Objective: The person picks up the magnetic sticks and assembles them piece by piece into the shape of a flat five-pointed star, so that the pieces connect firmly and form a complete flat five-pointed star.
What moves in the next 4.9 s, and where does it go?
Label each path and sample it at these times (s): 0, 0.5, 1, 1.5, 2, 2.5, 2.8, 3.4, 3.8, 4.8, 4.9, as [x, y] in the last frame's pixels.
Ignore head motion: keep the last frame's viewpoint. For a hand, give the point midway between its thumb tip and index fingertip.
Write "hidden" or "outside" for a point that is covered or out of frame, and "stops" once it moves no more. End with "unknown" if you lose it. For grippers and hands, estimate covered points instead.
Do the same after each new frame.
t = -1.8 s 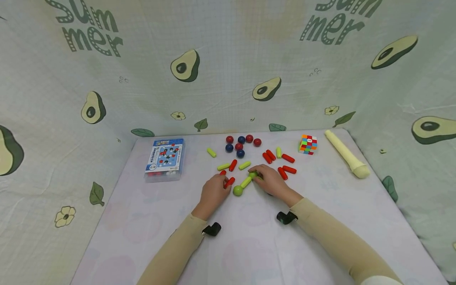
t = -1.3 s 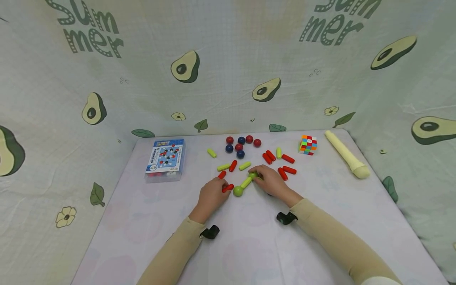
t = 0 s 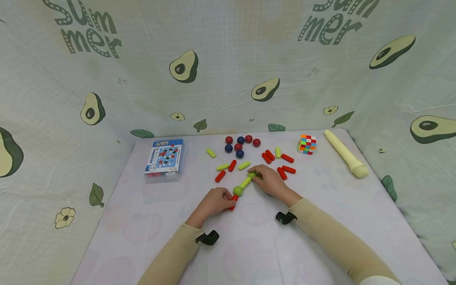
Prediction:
light blue magnetic stick: hidden hidden hidden hidden [262, 171] [262, 171] [262, 171] [262, 170] [265, 175] [271, 197] [270, 197]
left hand: [235, 205] [236, 204] [236, 201] [241, 193] [236, 191] stops
right hand: [252, 177] [252, 177] [252, 177] [255, 178] [262, 188] [262, 186] [269, 177] [261, 172] [265, 177] [274, 200] [273, 201]

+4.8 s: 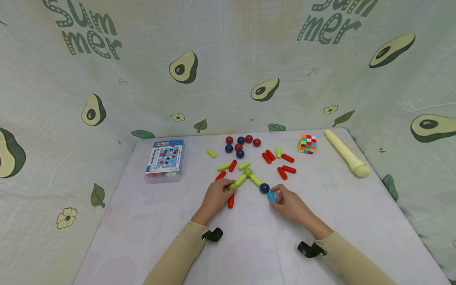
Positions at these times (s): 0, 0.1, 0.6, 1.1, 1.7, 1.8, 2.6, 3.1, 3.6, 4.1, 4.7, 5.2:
red magnetic stick: [231, 201] [231, 201] [232, 201] [234, 198] [236, 190] stops
light blue magnetic stick: [271, 196] [270, 197] [268, 199] [269, 197] [267, 190] [267, 190] [265, 189] [263, 188] stops
left hand: [237, 188] [237, 188] [237, 188] [240, 184] [239, 179] stops
right hand: [274, 200] [273, 200] [271, 196] [268, 186] [265, 180] [265, 179] [265, 179] [266, 178] [265, 174] [252, 156] [241, 153] [241, 153]

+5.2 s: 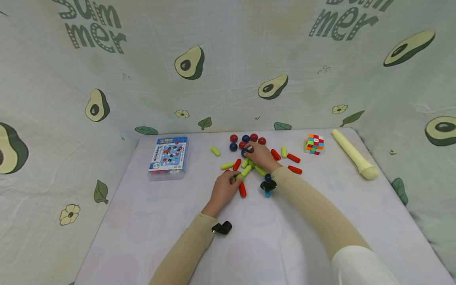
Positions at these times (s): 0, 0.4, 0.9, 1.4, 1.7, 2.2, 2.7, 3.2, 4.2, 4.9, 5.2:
dark blue magnetic ball: [245, 152] [247, 152] [251, 155] [257, 168] [257, 181] [252, 196] [250, 201] stops
right hand: [246, 152] [248, 152] [252, 156] [259, 169] [259, 182] [253, 199] [250, 205] [253, 198] [272, 176] [270, 146] [265, 141]

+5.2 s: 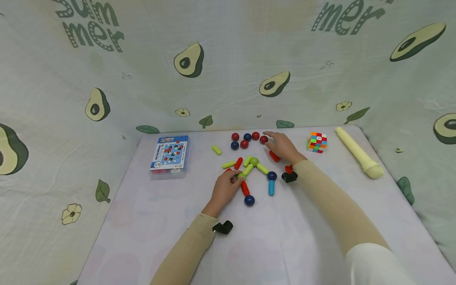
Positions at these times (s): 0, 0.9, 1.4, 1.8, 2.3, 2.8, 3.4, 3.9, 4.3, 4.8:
red magnetic ball: [264, 139] [265, 147] [266, 169] [267, 190] [268, 199] [271, 199] [272, 199] [272, 199] [269, 199] [273, 196]
right hand: [267, 139] [265, 148] [266, 171] [269, 193] [271, 205] [273, 205] [278, 187] [275, 175] stops

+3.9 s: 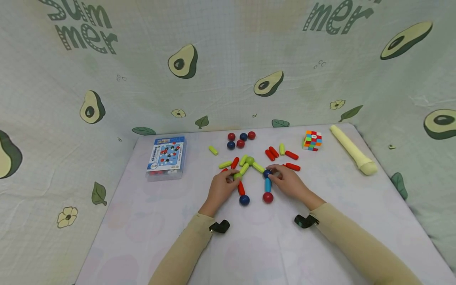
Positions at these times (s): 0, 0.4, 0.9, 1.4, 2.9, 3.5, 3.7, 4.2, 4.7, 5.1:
red magnetic stick: hidden hidden hidden hidden [276, 175] [255, 196] [256, 198] stops
right hand: [270, 174] [272, 175] [273, 172] [276, 172] [280, 180] [259, 199] [259, 202] [259, 201] [263, 200] [270, 201]

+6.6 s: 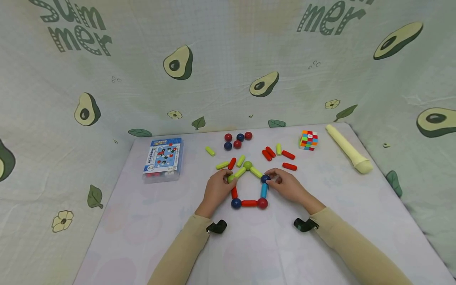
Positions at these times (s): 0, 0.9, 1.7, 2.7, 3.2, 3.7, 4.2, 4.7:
magnetic assembly of green sticks and balls: [248, 167] [240, 162] stops
red magnetic stick: [234, 192] [227, 185] [228, 185] [229, 186] [230, 186] [230, 186] [229, 185] hidden
light blue magnetic stick: [264, 191] [256, 183] [256, 182] [259, 184] stops
red magnetic ball: [262, 203] [255, 195] [256, 193] [257, 197] stops
red magnetic stick: [249, 203] [243, 196] stops
green magnetic stick: [240, 161] [233, 158] [229, 157] stops
left hand: [236, 179] [228, 173] [227, 174] [228, 176] [228, 176] [228, 175] [237, 177] [256, 190]
right hand: [268, 180] [260, 172] [259, 170] [261, 174] [261, 174] [264, 173] [277, 171] [291, 164]

